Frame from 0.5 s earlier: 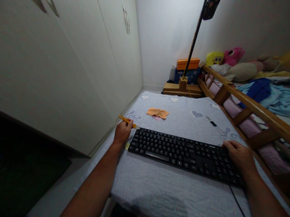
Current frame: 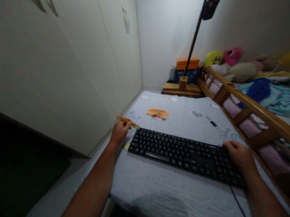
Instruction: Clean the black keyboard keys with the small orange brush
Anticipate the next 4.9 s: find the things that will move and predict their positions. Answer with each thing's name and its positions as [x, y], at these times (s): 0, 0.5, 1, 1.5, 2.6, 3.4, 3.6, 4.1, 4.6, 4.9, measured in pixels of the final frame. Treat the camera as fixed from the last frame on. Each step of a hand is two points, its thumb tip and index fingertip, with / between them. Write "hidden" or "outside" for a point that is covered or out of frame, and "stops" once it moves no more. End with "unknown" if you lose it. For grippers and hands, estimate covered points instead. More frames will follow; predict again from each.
left hand: [132, 122]/[131, 123] [130, 120]/[129, 122] [129, 122]/[129, 125] [129, 122]/[130, 125] [129, 123]/[129, 127] stops

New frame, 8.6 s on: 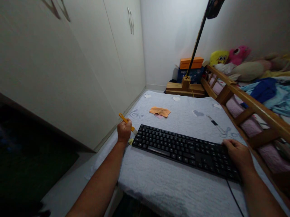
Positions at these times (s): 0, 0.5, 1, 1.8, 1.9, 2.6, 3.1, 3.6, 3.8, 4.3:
small orange brush: [128, 124] [129, 124] [129, 125] [129, 126] [127, 124] [129, 125] [128, 125] [129, 127] [126, 129] [125, 130]
left hand: [130, 122]/[131, 126] [131, 122]/[131, 126] [132, 124]/[131, 128] [131, 123]/[131, 128] [130, 122]/[130, 127] [132, 123]/[131, 127] [132, 124]/[130, 128] [134, 128]/[133, 130] [131, 131]/[131, 132] [130, 132]/[130, 132]

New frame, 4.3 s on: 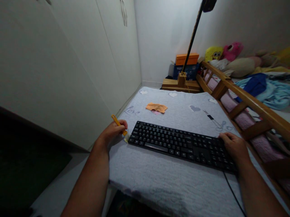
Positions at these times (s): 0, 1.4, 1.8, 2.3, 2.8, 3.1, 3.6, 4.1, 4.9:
small orange brush: [121, 127] [128, 126] [129, 127] [129, 128] [119, 122] [130, 127] [127, 128] [128, 126] [132, 128]
left hand: [125, 129]/[125, 129] [132, 128]/[130, 127] [134, 130]/[131, 129] [133, 131]/[131, 130] [125, 125]/[123, 124] [134, 131]/[133, 129] [132, 132]/[130, 131] [131, 129]/[130, 128] [135, 131]/[134, 129]

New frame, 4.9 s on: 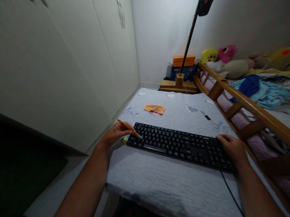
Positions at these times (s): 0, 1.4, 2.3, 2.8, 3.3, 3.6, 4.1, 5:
small orange brush: [130, 129] [128, 129] [125, 129] [126, 132] [124, 127] [126, 128] [125, 125] [125, 123]
left hand: [133, 132]/[132, 131] [131, 132]/[130, 131] [128, 133]/[128, 131] [129, 135]/[129, 135] [127, 130]/[127, 129] [128, 130]/[128, 130] [129, 126]/[128, 126] [129, 124]/[128, 123]

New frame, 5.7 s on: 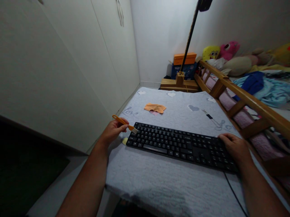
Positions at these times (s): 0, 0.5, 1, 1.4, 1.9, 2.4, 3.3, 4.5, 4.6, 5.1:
small orange brush: [126, 124] [125, 122] [127, 127] [128, 131] [126, 124] [128, 129] [127, 127] [122, 120] [125, 124] [124, 120]
left hand: [129, 126]/[127, 125] [130, 124]/[128, 123] [131, 130]/[131, 131] [131, 134]/[130, 132] [130, 126]/[129, 125] [130, 129]/[129, 129] [129, 129]/[128, 129] [125, 121]/[124, 120] [129, 125]/[127, 124] [129, 121]/[127, 120]

